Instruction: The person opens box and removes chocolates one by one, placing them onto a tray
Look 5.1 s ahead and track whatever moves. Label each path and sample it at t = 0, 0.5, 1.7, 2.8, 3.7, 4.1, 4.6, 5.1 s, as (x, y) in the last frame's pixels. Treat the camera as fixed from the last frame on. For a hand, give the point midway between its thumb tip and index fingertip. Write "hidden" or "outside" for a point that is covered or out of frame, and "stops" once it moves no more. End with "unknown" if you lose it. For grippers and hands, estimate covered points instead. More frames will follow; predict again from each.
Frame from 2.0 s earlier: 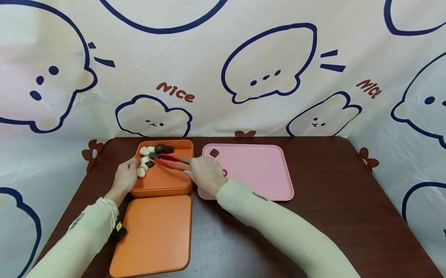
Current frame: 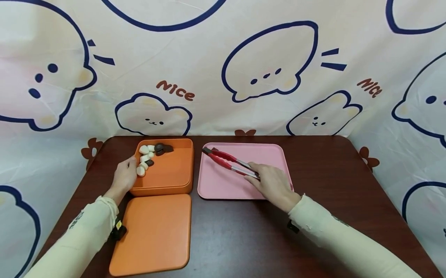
red and steel tongs: (237, 165) (253, 161) (253, 161) (249, 159) (248, 159) (248, 157) (235, 156) (222, 156)
square dark chocolate: (206, 151) (224, 147) (228, 150) stops
right hand: (240, 172) (255, 169) (258, 166) (249, 168) (251, 167) (249, 164) (236, 164) (223, 164)

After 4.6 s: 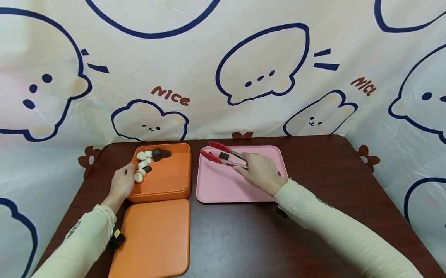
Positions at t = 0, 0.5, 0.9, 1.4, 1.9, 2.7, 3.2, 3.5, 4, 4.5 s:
red and steel tongs: (232, 158) (219, 159) (206, 161) (192, 162) (185, 160) (184, 162) (181, 160) (180, 162) (181, 163) (183, 165)
oval dark chocolate: (167, 154) (167, 154) (167, 154) (167, 154) (167, 154) (167, 154) (167, 154) (165, 158) (162, 158) (159, 159)
right hand: (233, 167) (220, 168) (209, 168) (195, 169) (189, 167) (188, 168) (184, 167) (183, 168) (186, 169) (188, 172)

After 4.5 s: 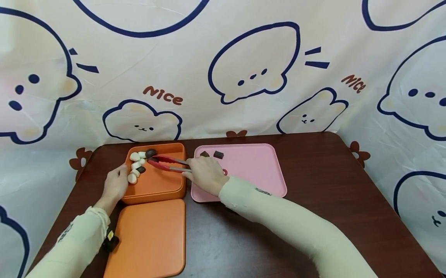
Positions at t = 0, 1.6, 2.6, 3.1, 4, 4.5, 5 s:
red and steel tongs: (177, 165) (229, 168) (254, 160) (252, 159) (253, 158) (233, 158) (211, 161)
oval dark chocolate: (153, 160) (200, 156) (230, 151) (231, 152) stops
right hand: (182, 172) (233, 177) (256, 165) (256, 164) (254, 165) (236, 164) (214, 166)

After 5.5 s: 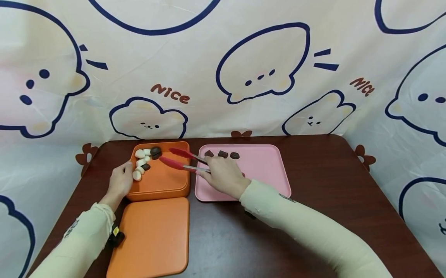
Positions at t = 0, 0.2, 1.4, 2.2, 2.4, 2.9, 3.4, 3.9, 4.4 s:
red and steel tongs: (193, 163) (188, 162) (176, 158) (175, 160) (174, 159) (177, 160) (189, 161) (210, 165) (239, 168)
round dark chocolate: (155, 151) (155, 151) (155, 151) (156, 153) (155, 152) (153, 151) (163, 150) (182, 152) (210, 154)
right hand: (196, 168) (192, 169) (177, 166) (177, 166) (177, 166) (180, 166) (192, 165) (213, 169) (243, 177)

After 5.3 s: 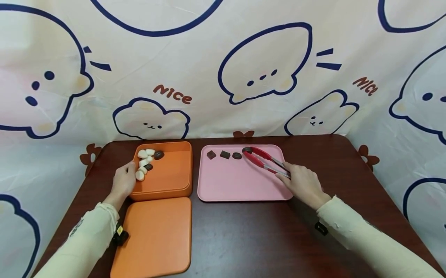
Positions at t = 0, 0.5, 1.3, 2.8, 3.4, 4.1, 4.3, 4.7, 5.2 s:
red and steel tongs: (272, 165) (273, 166) (273, 163) (220, 164) (201, 166) (184, 162) (181, 162) (179, 162) (176, 161)
right hand: (275, 170) (276, 173) (275, 171) (224, 171) (207, 172) (189, 170) (185, 170) (181, 169) (177, 168)

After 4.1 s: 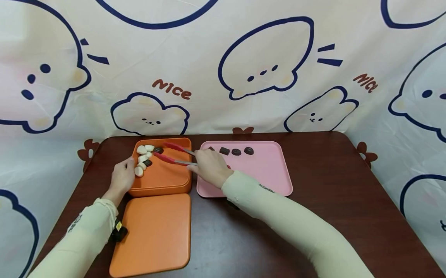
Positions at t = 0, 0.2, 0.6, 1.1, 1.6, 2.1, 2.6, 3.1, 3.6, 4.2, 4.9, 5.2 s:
red and steel tongs: (183, 158) (180, 158) (178, 158) (175, 157) (179, 159) (179, 160) (180, 158) (191, 158) (207, 160) (232, 162) (257, 160) (268, 160)
round dark chocolate: (158, 151) (158, 151) (158, 151) (158, 151) (161, 155) (161, 155) (157, 152) (164, 149) (178, 149) (204, 148) (230, 147) (242, 145)
right hand: (189, 166) (184, 166) (181, 165) (176, 164) (180, 165) (181, 166) (185, 165) (195, 163) (211, 164) (235, 166) (259, 167) (271, 166)

